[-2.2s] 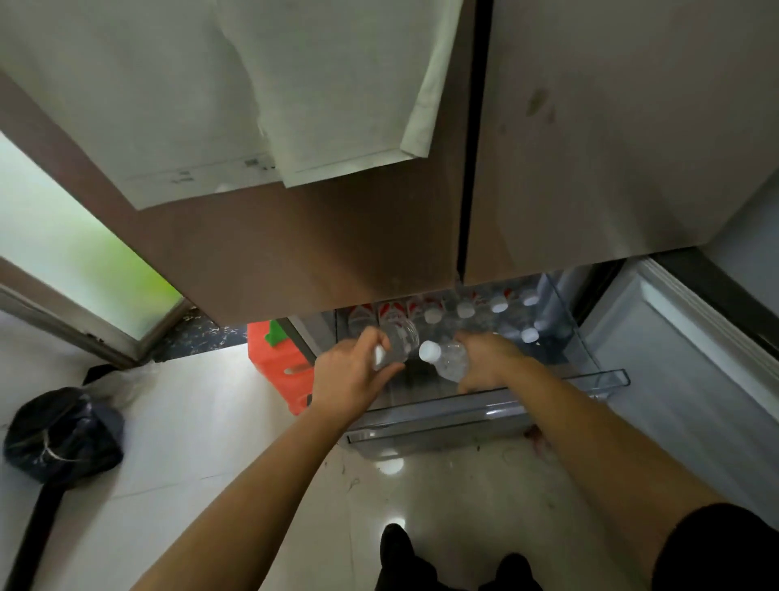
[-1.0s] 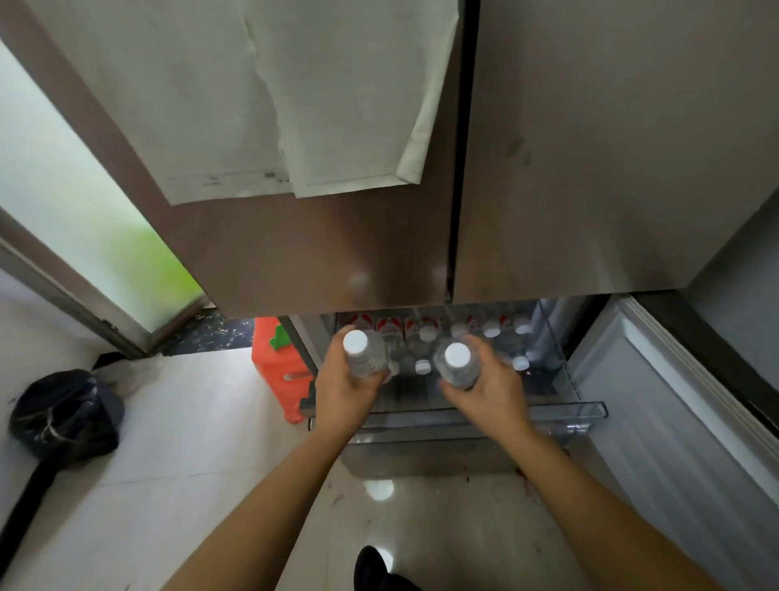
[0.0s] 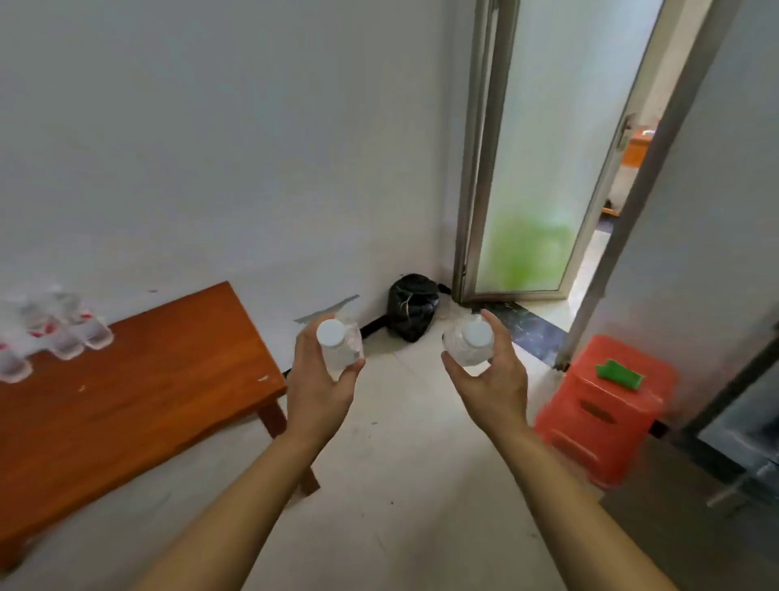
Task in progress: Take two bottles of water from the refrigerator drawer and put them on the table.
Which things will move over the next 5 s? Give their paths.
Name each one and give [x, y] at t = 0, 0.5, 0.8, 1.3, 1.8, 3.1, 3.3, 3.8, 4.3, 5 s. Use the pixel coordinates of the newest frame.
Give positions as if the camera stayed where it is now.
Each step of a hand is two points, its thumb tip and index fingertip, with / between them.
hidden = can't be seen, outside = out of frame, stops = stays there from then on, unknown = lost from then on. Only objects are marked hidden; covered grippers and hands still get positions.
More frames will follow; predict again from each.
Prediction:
clear water bottle with white cap: [340, 344] [127, 344] [101, 298] [89, 284] [114, 293] [106, 298] [106, 298] hidden hidden hidden
clear water bottle with white cap: [469, 340] [231, 303] [192, 266] [149, 254] [150, 275] [152, 288] [152, 288] hidden hidden hidden
left hand: [363, 360]/[331, 317] [153, 345]/[103, 318] [124, 294]/[86, 272] [104, 279]/[74, 263] [120, 291]/[101, 277] [142, 275]/[136, 258] [173, 260]/[170, 236] [353, 391]/[377, 338] [702, 557]/[729, 487] outside
right hand: [445, 356]/[481, 312] [208, 312]/[235, 278] [176, 274]/[191, 246] [137, 258]/[149, 236] [139, 279]/[149, 260] [197, 273]/[214, 254] [229, 268]/[252, 247] [448, 489]/[531, 476] outside outside

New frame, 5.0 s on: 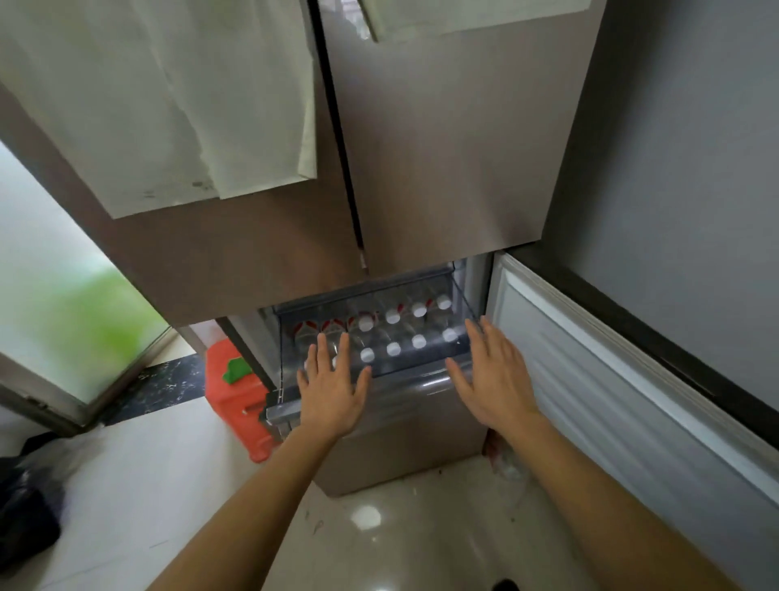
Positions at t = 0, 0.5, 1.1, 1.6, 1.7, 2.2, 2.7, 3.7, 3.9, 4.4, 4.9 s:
clear water bottle with white cap: [363, 318] [363, 318] [365, 320] [360, 330] [360, 330] [363, 318] [374, 334] [372, 347] [353, 340] [228, 457] hidden
clear water bottle with white cap: [415, 303] [415, 303] [419, 309] [420, 309] [420, 308] [429, 299] [432, 328] [424, 332] [421, 321] [334, 355] outside
left hand: [366, 366]/[342, 333] [384, 343]/[345, 322] [374, 307]/[371, 317] [381, 339]/[358, 349] [380, 337]/[344, 340] [370, 325]/[344, 324] [376, 310]/[355, 313] [387, 352]/[360, 332] [375, 342]/[345, 325] [272, 439]/[195, 439] unknown
right hand: [449, 358]/[472, 317] [435, 321]/[445, 293] [420, 319]/[411, 301] [410, 324]/[438, 306] [415, 324]/[441, 296] [435, 285]/[438, 291] [426, 299]/[434, 303] [412, 347]/[428, 325] [410, 339]/[423, 309] [337, 386]/[325, 336] outside

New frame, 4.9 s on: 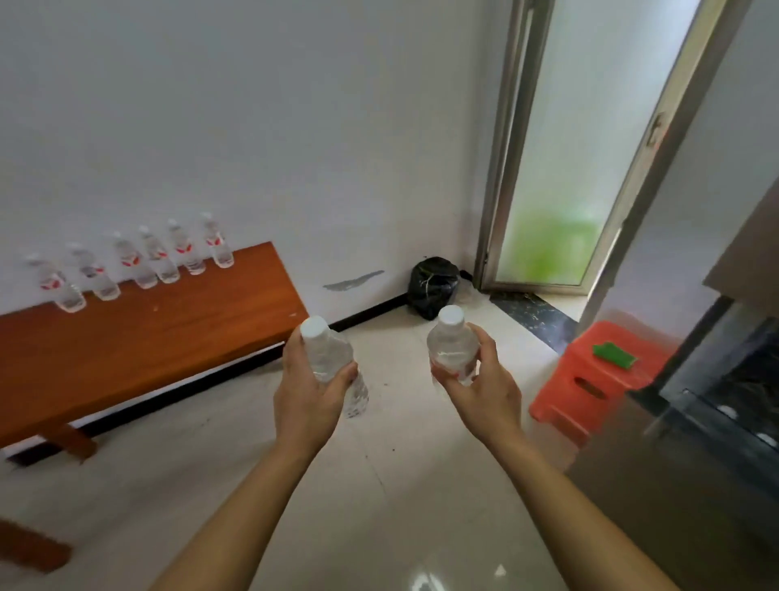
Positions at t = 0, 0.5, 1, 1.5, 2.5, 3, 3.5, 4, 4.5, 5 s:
clear water bottle with white cap: [332, 363] [60, 370] [11, 296] outside outside outside outside hidden hidden hidden
clear water bottle with white cap: [453, 347] [167, 329] [101, 260] [36, 257] [15, 289] [17, 293] [17, 293] hidden hidden hidden
left hand: [354, 364]/[307, 325] [72, 361]/[7, 334] [22, 284]/outside outside outside outside [10, 230]/[28, 214] [183, 308]/[209, 270] [455, 350]/[485, 305] [727, 473]/[764, 423]
right hand: [435, 366]/[467, 327] [141, 342]/[176, 299] [84, 266]/[105, 238] [21, 263]/[34, 239] [6, 293]/[24, 271] outside [78, 254]/[108, 233] [231, 360]/[260, 340] [493, 445]/[574, 448] outside

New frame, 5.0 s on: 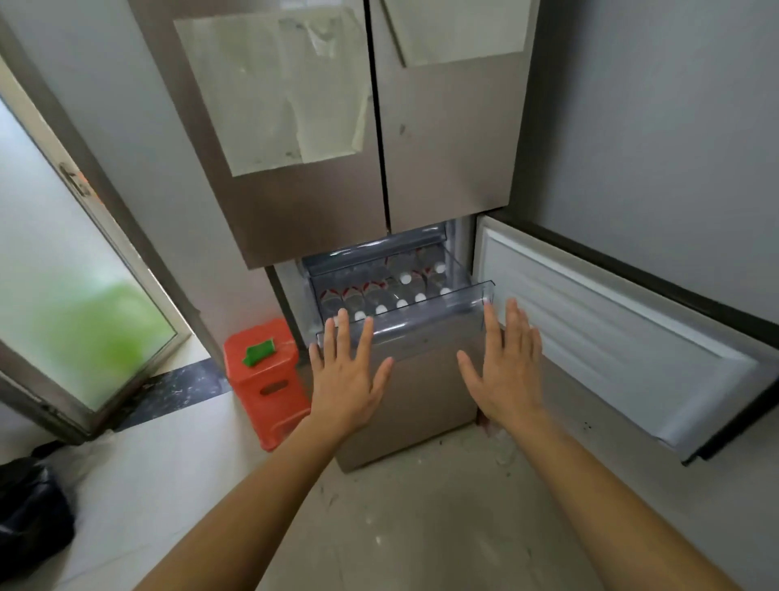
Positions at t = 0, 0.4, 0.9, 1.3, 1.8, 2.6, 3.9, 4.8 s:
clear water bottle with white cap: [400, 269] [400, 269] [400, 269] [400, 269] [405, 270] [406, 256] [388, 262] outside
clear water bottle with white cap: [433, 261] [433, 261] [433, 261] [433, 261] [437, 261] [441, 242] [447, 253] [171, 435]
left hand: [388, 356]/[366, 315] [419, 302]/[398, 277] [417, 282]/[404, 269] [415, 282]/[406, 266] [414, 297]/[411, 283] [407, 275]/[396, 270] [400, 273]/[378, 261] outside
right hand: [462, 352]/[493, 302] [461, 287]/[475, 255] [446, 272]/[448, 256] [437, 278]/[432, 264] [441, 296]/[431, 284] [444, 263]/[445, 258] [435, 272]/[443, 251] [163, 467]/[154, 401]

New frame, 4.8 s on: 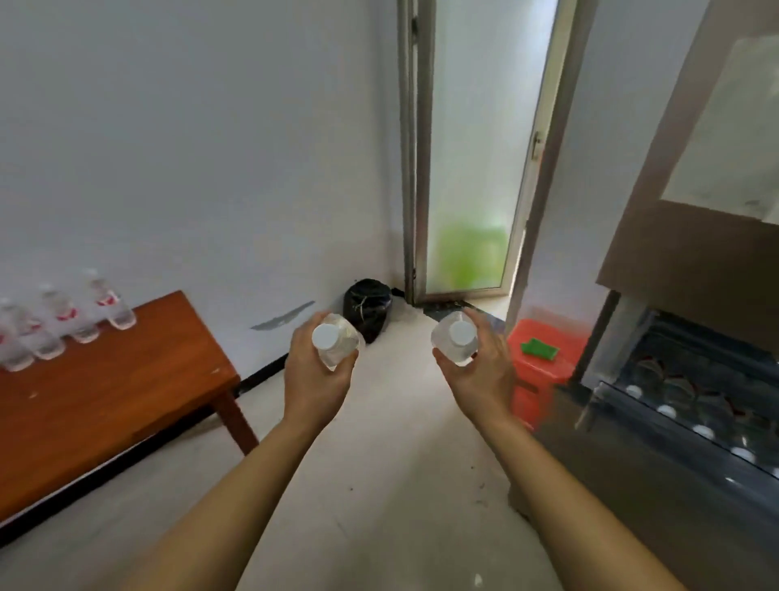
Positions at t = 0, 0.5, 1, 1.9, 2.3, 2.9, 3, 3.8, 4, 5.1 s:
clear water bottle with white cap: [335, 340] outside outside outside outside outside outside outside outside hidden
clear water bottle with white cap: [455, 338] [50, 334] outside outside outside outside outside outside outside hidden
left hand: [358, 351]/[327, 312] [20, 387]/outside outside outside outside outside outside outside outside [317, 390]/[344, 335]
right hand: [435, 349]/[462, 313] [102, 355]/[128, 314] outside/[5, 302] outside outside outside outside outside outside [388, 482]/[447, 464]

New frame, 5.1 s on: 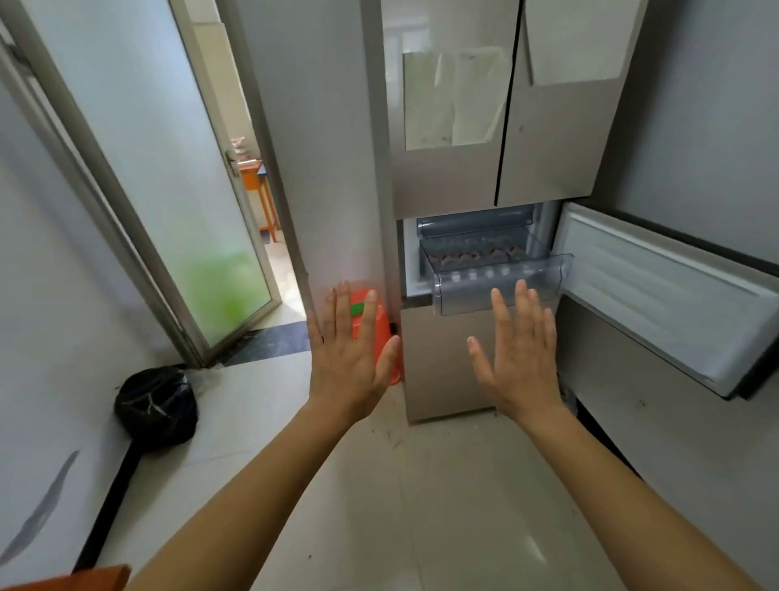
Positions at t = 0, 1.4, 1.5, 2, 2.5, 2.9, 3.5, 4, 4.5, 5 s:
clear water bottle with white cap: hidden [491, 247] [491, 247] [491, 247] [492, 252] [497, 237] [501, 235] [498, 239] [496, 221] [508, 217]
clear water bottle with white cap: hidden [525, 238] [525, 238] [525, 238] [524, 243] [529, 230] [543, 221] [540, 221] [533, 213] [528, 201]
left hand: [394, 335]/[369, 293] [506, 252]/[492, 251] [505, 256]/[492, 254] [503, 265]/[494, 267] [500, 277]/[495, 278] [507, 270]/[500, 263] [502, 242]/[490, 243] [504, 259]/[483, 246] [500, 241]/[485, 227] [503, 234]/[493, 210]
right hand: [475, 341]/[500, 290] [534, 250]/[535, 243] [531, 254]/[532, 248] [524, 275]/[518, 267] [520, 285]/[517, 283] [524, 273]/[518, 272] [531, 239]/[539, 233] [525, 253]/[537, 241] [519, 243]/[524, 229] [506, 227]/[502, 207]

